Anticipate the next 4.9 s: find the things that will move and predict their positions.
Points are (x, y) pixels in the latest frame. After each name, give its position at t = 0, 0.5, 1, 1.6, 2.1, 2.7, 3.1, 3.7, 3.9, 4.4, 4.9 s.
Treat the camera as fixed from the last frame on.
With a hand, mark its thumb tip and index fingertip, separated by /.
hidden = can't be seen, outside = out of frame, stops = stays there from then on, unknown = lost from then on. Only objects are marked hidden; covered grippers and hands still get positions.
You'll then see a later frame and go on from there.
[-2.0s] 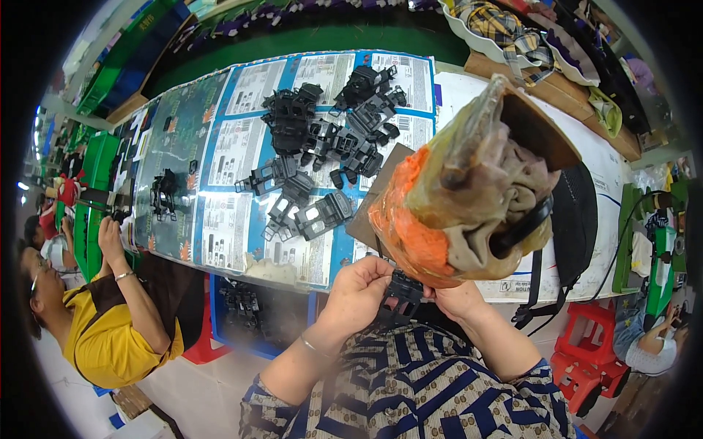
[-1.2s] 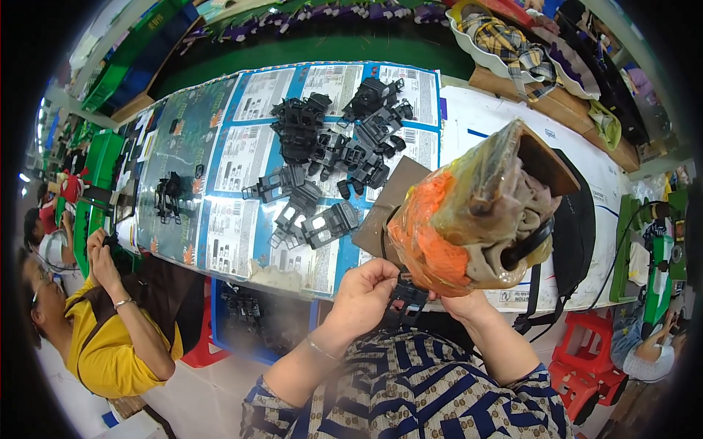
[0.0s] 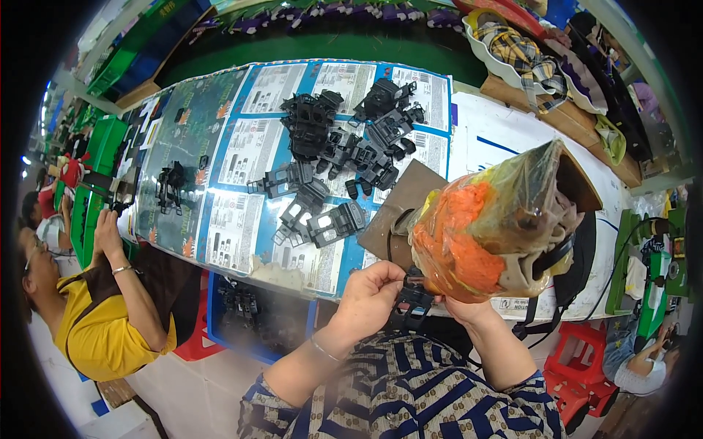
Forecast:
black plastic toy cab frame: (413, 303) (414, 303) (413, 303) (411, 306) (412, 313) (409, 333) (402, 342) (390, 340) (374, 343) (385, 315) (393, 306)
orange-handled thread snips: hidden hidden hidden hidden (436, 292) (437, 309) (430, 317) (430, 318) (428, 322) (433, 298) (433, 292)
left hand: (401, 280)/(408, 281) (401, 280)/(407, 280) (400, 279)/(406, 279) (401, 285)/(406, 285) (398, 308)/(404, 306) (392, 331)/(400, 320) (389, 346)/(406, 328) (378, 350)/(393, 331) (357, 341)/(384, 320) (373, 318)/(389, 295) (376, 303)/(388, 281)
right hand: (432, 268)/(426, 266) (428, 272)/(424, 254) (425, 275)/(424, 253) (426, 279)/(419, 264) (425, 294)/(417, 294) (422, 319)/(415, 320) (416, 327)/(408, 326) (416, 331)/(407, 326) (415, 332)/(407, 326) (413, 312)/(404, 304) unknown

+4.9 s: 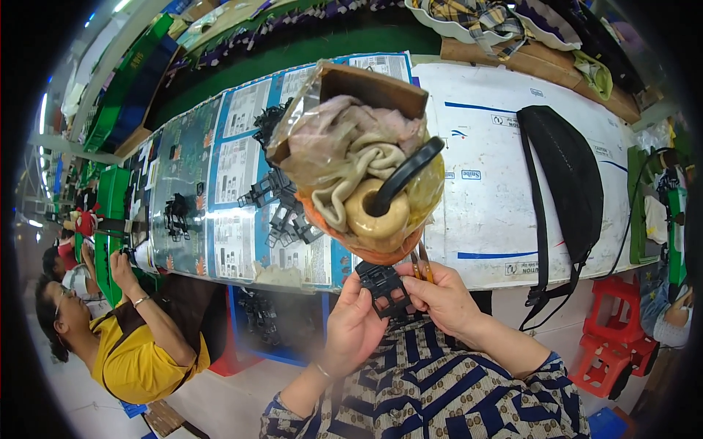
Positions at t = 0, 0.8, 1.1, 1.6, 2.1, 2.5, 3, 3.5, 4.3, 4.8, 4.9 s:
black plastic toy cab frame: (383, 288) (387, 284) (388, 284) (387, 284) (387, 285) (387, 285) (386, 286) (379, 292) (371, 323) (375, 329) (376, 329)
orange-handled thread snips: (424, 268) (422, 258) (422, 257) (422, 258) (421, 258) (423, 260) (423, 262) (417, 273) (428, 291) (429, 298) (429, 298)
left hand: (364, 287)/(375, 264) (371, 282)/(378, 259) (369, 281)/(377, 259) (368, 282)/(376, 260) (367, 280)/(375, 258) (367, 281)/(375, 259) (368, 284)/(376, 259) (365, 298)/(375, 269) (357, 334)/(373, 301) (358, 340)/(372, 309) (357, 339)/(372, 310)

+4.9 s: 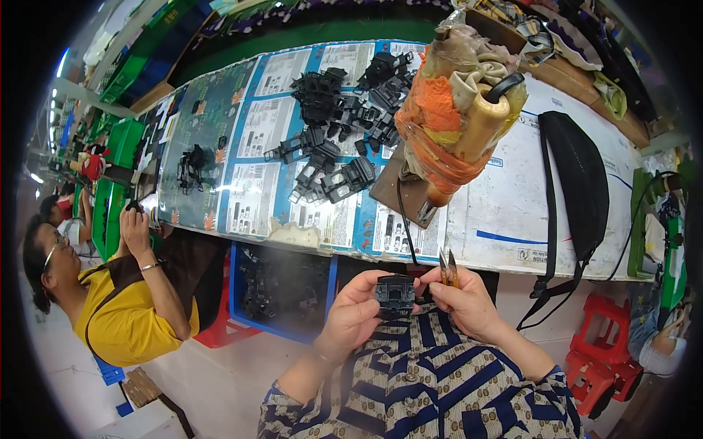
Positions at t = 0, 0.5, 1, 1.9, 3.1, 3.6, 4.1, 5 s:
black plastic toy cab frame: (394, 295) (393, 284) (403, 286) (363, 272) (217, 195) (218, 198) (220, 198) (223, 192)
orange-handled thread snips: (448, 270) (446, 272) (436, 282) (427, 284) (501, 226) (498, 230) (497, 227) (491, 227)
left hand: (379, 300)/(395, 273) (370, 276)/(395, 264) (381, 278)/(401, 266) (354, 280)/(351, 279) (209, 205)/(214, 207) (208, 204)/(213, 207) (209, 202)/(216, 207) (213, 195)/(220, 201)
right hand: (432, 288)/(425, 282) (430, 291)/(423, 285) (419, 294)/(419, 298) (414, 294)/(409, 298) (488, 226)/(484, 229) (485, 229)/(481, 233) (485, 228)/(483, 234) (480, 230)/(475, 224)

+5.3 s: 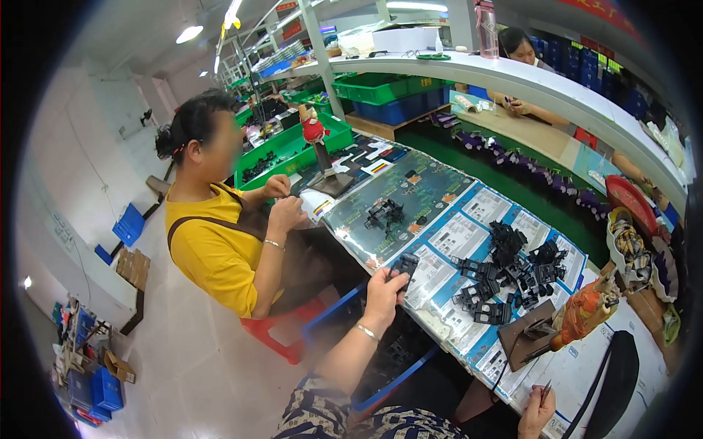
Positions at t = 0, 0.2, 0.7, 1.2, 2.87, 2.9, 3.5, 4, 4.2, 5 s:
black plastic toy cab frame: (402, 271) (413, 311) (425, 331) (423, 335) (455, 414) (453, 416) (447, 423) hidden hidden hidden
orange-handled thread snips: (545, 393) (545, 396) (545, 395) (544, 398) (484, 403) (478, 404) (477, 409) (493, 420) (488, 419) (480, 422)
left hand: (406, 275)/(397, 276) (409, 316)/(403, 319) (414, 350)/(413, 335) (428, 355)/(417, 342) (446, 415)/(434, 411) (447, 419)/(434, 415) (442, 427)/(432, 420) (389, 348)/(385, 350) (384, 328)/(383, 324) (479, 328)/(490, 314)
right hand: (539, 392)/(537, 388) (538, 394)/(536, 390) (539, 390)/(535, 390) (537, 394)/(534, 393) (479, 409)/(469, 407) (474, 410)/(464, 409) (463, 415)/(464, 418) (478, 424)/(478, 428) (473, 424)/(471, 428) (469, 426)/(464, 429)

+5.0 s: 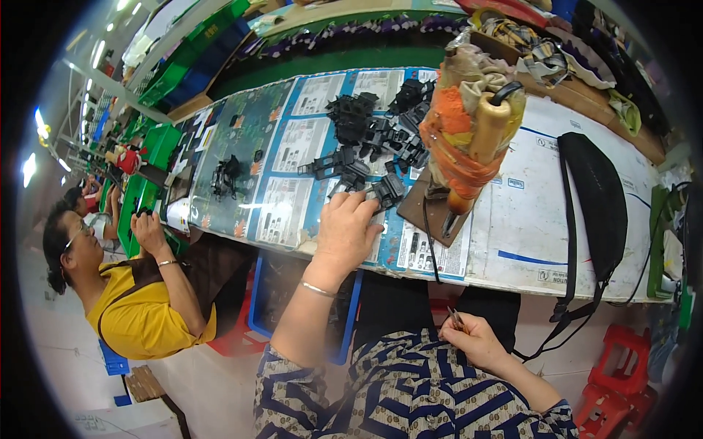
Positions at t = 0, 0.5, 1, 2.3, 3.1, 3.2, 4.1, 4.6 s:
black plastic toy cab frame: (386, 193) (365, 211) (426, 317) (426, 334) (424, 325) (427, 322) (430, 305) (440, 341)
orange-handled thread snips: (456, 319) (449, 330) (468, 305) (456, 325) (458, 316) (460, 313) (462, 294) (478, 309)
left hand: (377, 224)/(376, 202) (351, 234)/(354, 226) (407, 334)/(405, 334) (419, 347)/(423, 320) (423, 339)/(421, 315) (426, 336)/(424, 311) (429, 312)/(422, 292) (438, 347)/(435, 324)
right hand: (445, 332)/(443, 336) (438, 342)/(438, 343) (452, 315)/(443, 307) (440, 342)/(441, 343) (440, 330)/(443, 332) (443, 326)/(445, 328) (444, 309)/(444, 310) (455, 328)/(447, 324)

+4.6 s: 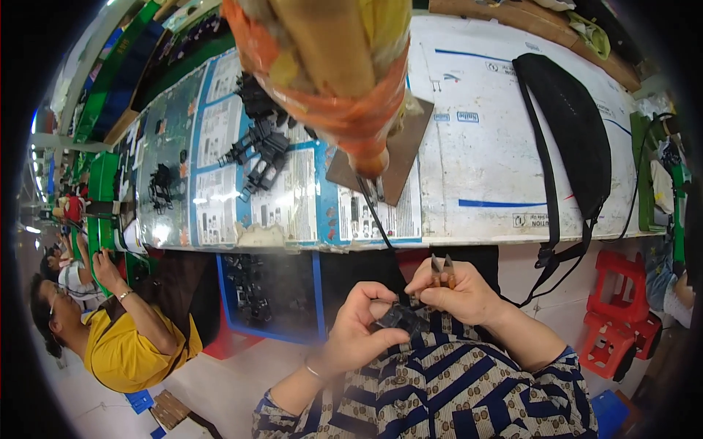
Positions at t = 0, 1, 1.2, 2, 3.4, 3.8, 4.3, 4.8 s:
black plastic toy cab frame: (402, 319) (423, 355) (423, 354) (403, 268) (393, 221) stops
orange-handled thread snips: (443, 272) (438, 312) (439, 301) (441, 256) (428, 188) (429, 187) (431, 193) (433, 195)
left hand: (403, 325)/(394, 299) (409, 350)/(407, 346) (409, 349)/(408, 344) (388, 280)/(390, 273) (387, 222)/(394, 210) stops
right hand: (420, 298)/(410, 295) (418, 339)/(419, 335) unknown

